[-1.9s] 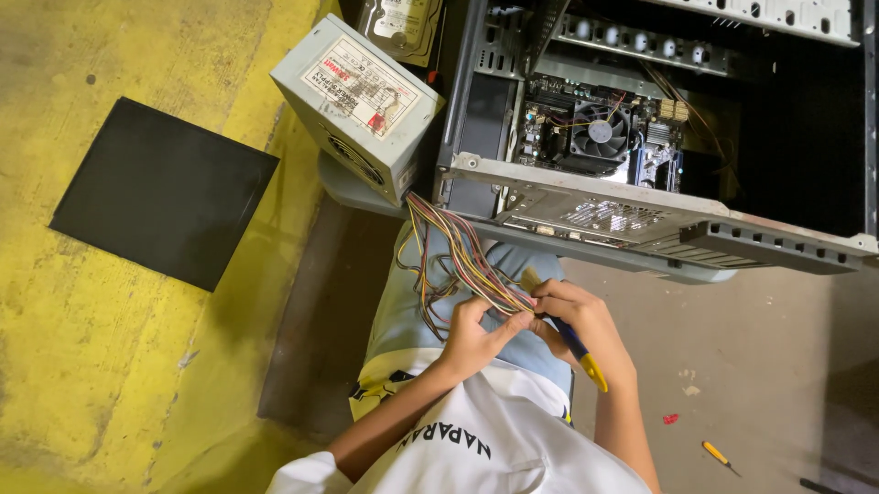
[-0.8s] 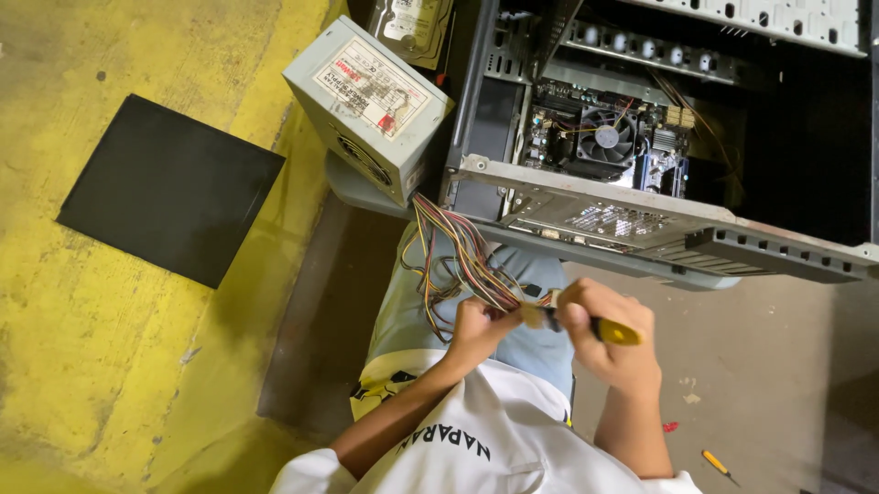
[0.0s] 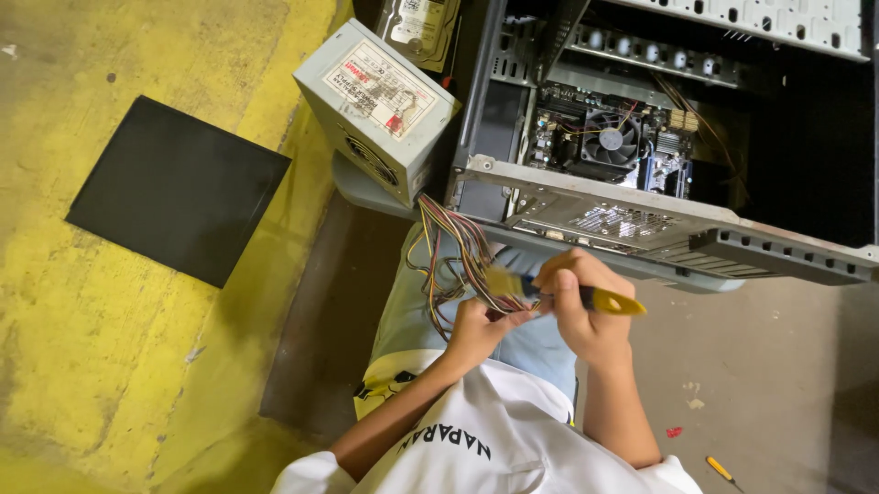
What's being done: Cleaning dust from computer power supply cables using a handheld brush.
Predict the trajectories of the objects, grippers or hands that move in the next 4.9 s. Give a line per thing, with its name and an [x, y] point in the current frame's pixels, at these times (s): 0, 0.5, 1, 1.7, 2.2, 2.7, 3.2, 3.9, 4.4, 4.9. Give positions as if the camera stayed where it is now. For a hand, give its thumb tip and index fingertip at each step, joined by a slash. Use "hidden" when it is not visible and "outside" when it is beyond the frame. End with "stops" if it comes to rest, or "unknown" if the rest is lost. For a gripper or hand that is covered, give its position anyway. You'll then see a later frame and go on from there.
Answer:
blue and yellow paintbrush: [563, 292] [532, 271] [542, 286] [518, 270] [551, 287] [542, 285] [522, 282] [527, 289] [535, 305] [563, 294]
left hand: [537, 313]/[525, 315] [536, 315]/[525, 316] [537, 313]/[528, 313] [528, 315]/[519, 312] [540, 315]/[528, 314] [541, 313]/[515, 320] [534, 313]/[510, 325] [526, 313]/[510, 316] [529, 313]/[512, 320] [544, 313]/[514, 325]
right hand: [564, 267]/[547, 308] [529, 259]/[519, 290] [539, 260]/[532, 290] [516, 252]/[509, 273] [548, 260]/[535, 287] [533, 265]/[527, 295] [512, 266]/[521, 288] [516, 271]/[513, 296] [521, 279]/[531, 314] [550, 280]/[544, 304]

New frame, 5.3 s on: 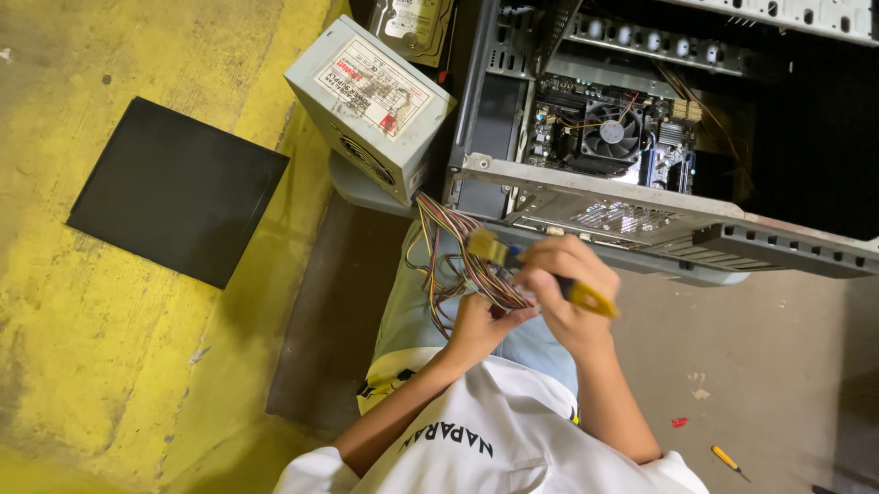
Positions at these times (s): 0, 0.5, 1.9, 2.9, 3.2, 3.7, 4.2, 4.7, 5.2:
blue and yellow paintbrush: [541, 272] [618, 341] [697, 330] [620, 324] [702, 352] [641, 344] [679, 368] [626, 345] [617, 342]
left hand: [544, 310]/[517, 324] [529, 306]/[517, 328] [520, 303]/[540, 305] [537, 293]/[548, 300] [547, 315]/[555, 320] [548, 311]/[549, 311] [565, 351]/[558, 306] [557, 357]/[551, 292] [561, 348]/[543, 291]
right hand: [529, 263]/[524, 282] [644, 336]/[604, 346] [694, 326]/[684, 309] [587, 330]/[593, 343] [679, 350]/[678, 328] [650, 315]/[611, 343] [708, 346]/[653, 365] [632, 314]/[596, 343] [618, 314]/[592, 351]

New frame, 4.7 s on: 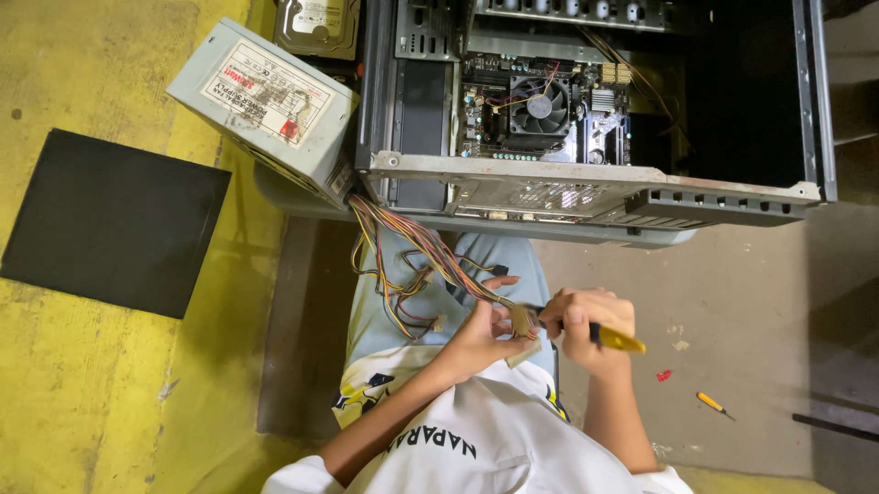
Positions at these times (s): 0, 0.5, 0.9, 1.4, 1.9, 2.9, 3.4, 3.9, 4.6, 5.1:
blue and yellow paintbrush: [577, 329] [567, 328] [589, 335] [564, 325] [586, 340] [639, 363] [636, 375] [660, 357] [608, 341] [597, 339]
multicolored power supply cable bundle: [445, 265] [446, 265] [445, 263] [445, 260] [445, 260] [454, 259] [453, 259] [452, 252] [456, 244] [457, 240]
left hand: [527, 344]/[515, 279] [531, 334]/[508, 279] [531, 341]/[512, 280] [534, 341]/[515, 284] [533, 338]/[513, 279] [533, 307]/[538, 304] [532, 304]/[536, 307] [507, 292]/[528, 304] [509, 300]/[491, 339] [510, 308]/[485, 336]
right hand: [576, 299]/[551, 330] [562, 301]/[547, 339] [586, 311]/[575, 349] [577, 317]/[540, 331] [598, 332]/[562, 349] [641, 341]/[631, 376] [656, 369]/[616, 375] [685, 348]/[646, 363] [623, 312]/[586, 348] [634, 309]/[592, 342]

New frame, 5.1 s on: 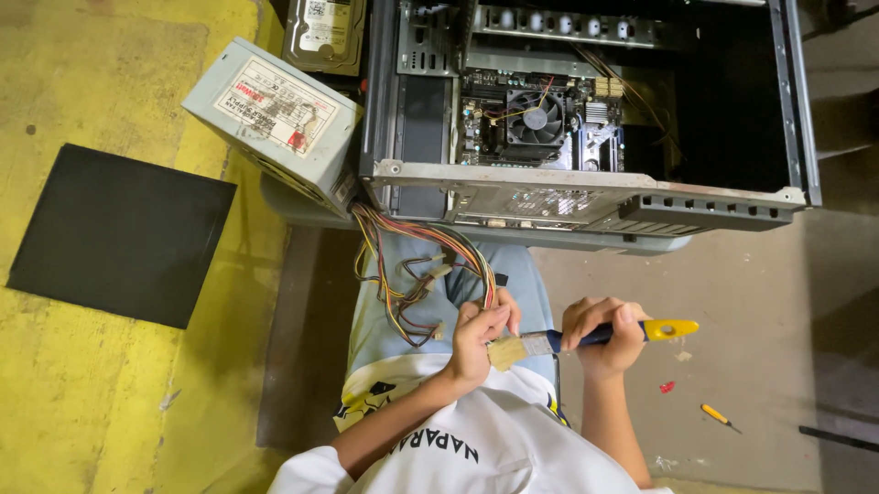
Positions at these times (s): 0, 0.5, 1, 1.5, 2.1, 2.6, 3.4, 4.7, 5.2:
blue and yellow paintbrush: [593, 338] [588, 334] [625, 359] [628, 358] [633, 371] [643, 350] [595, 335] [675, 384] [648, 409]
left hand: [507, 309]/[483, 337] [502, 310]/[478, 343] [511, 312]/[475, 342] [509, 315]/[477, 348] [505, 316]/[491, 340] [510, 315]/[478, 346] [502, 309]/[473, 345] [538, 335]/[533, 328] [549, 327]/[542, 324]
right hand: [628, 307]/[588, 341] [626, 310]/[584, 334] [689, 338]/[645, 362] [683, 353]/[628, 363] [687, 356]/[634, 378] [708, 351]/[634, 355] [638, 322]/[591, 342] [767, 388]/[689, 388] [677, 411]/[626, 409]

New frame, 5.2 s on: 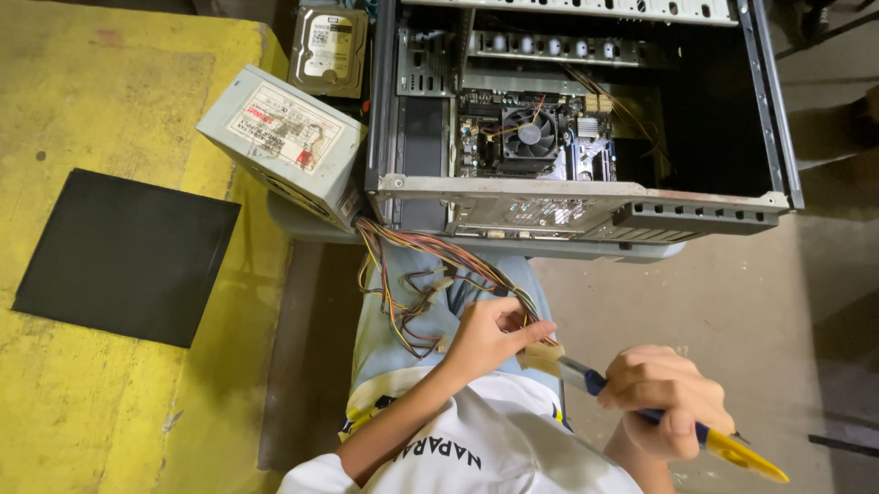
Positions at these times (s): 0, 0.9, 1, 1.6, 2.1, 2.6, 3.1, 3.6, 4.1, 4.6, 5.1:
blue and yellow paintbrush: [646, 409] [653, 418] [652, 417] [636, 394] [660, 404] [658, 380] [669, 382] [699, 401] [638, 382] [677, 407] [704, 412]
multicolored power supply cable bundle: [461, 257] [465, 263] [465, 263] [467, 262] [476, 264] [480, 269] [474, 265] stops
right hand: [673, 410]/[624, 409] [683, 429]/[634, 421] [680, 426]/[633, 420] [636, 391]/[614, 403] [667, 400]/[632, 406] [665, 374]/[625, 381] [691, 375]/[644, 388] [744, 391]/[679, 415] [635, 379]/[600, 388] [691, 409]/[654, 419] [727, 409]/[685, 424]

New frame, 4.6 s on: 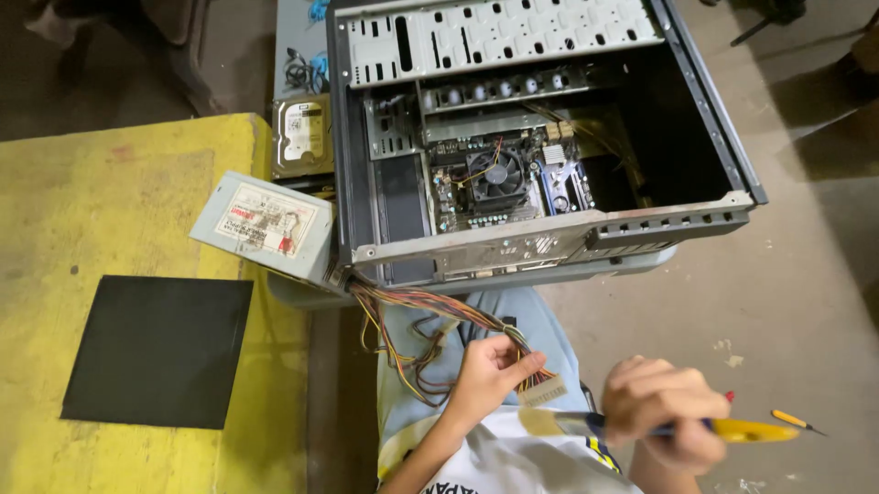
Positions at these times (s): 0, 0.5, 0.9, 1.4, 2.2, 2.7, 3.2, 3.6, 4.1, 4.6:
blue and yellow paintbrush: [652, 427] [679, 428] [657, 413] [638, 392] [531, 363] [519, 345] [488, 364] [463, 361] [502, 339] [516, 335]
multicolored power supply cable bundle: [455, 307] [454, 308] [451, 305] [451, 304] [424, 300] [424, 296] [412, 318] [412, 317] [425, 303] [430, 299]
left hand: [538, 364]/[533, 365] [538, 358]/[536, 359] [540, 352]/[539, 348] [543, 341]/[527, 351] [495, 370]/[493, 367] [398, 388]/[384, 349] [411, 366]/[392, 362] [418, 362]/[388, 352] [401, 370]/[392, 384] [438, 398]/[442, 389]
right hand: [664, 426]/[634, 442] [700, 421]/[663, 442] [673, 399]/[638, 427] [654, 376]/[621, 400] [511, 383]/[532, 372] [498, 364]/[517, 351] [452, 381]/[473, 366] [457, 387]/[464, 351] [485, 354]/[498, 332] [500, 345]/[507, 333]

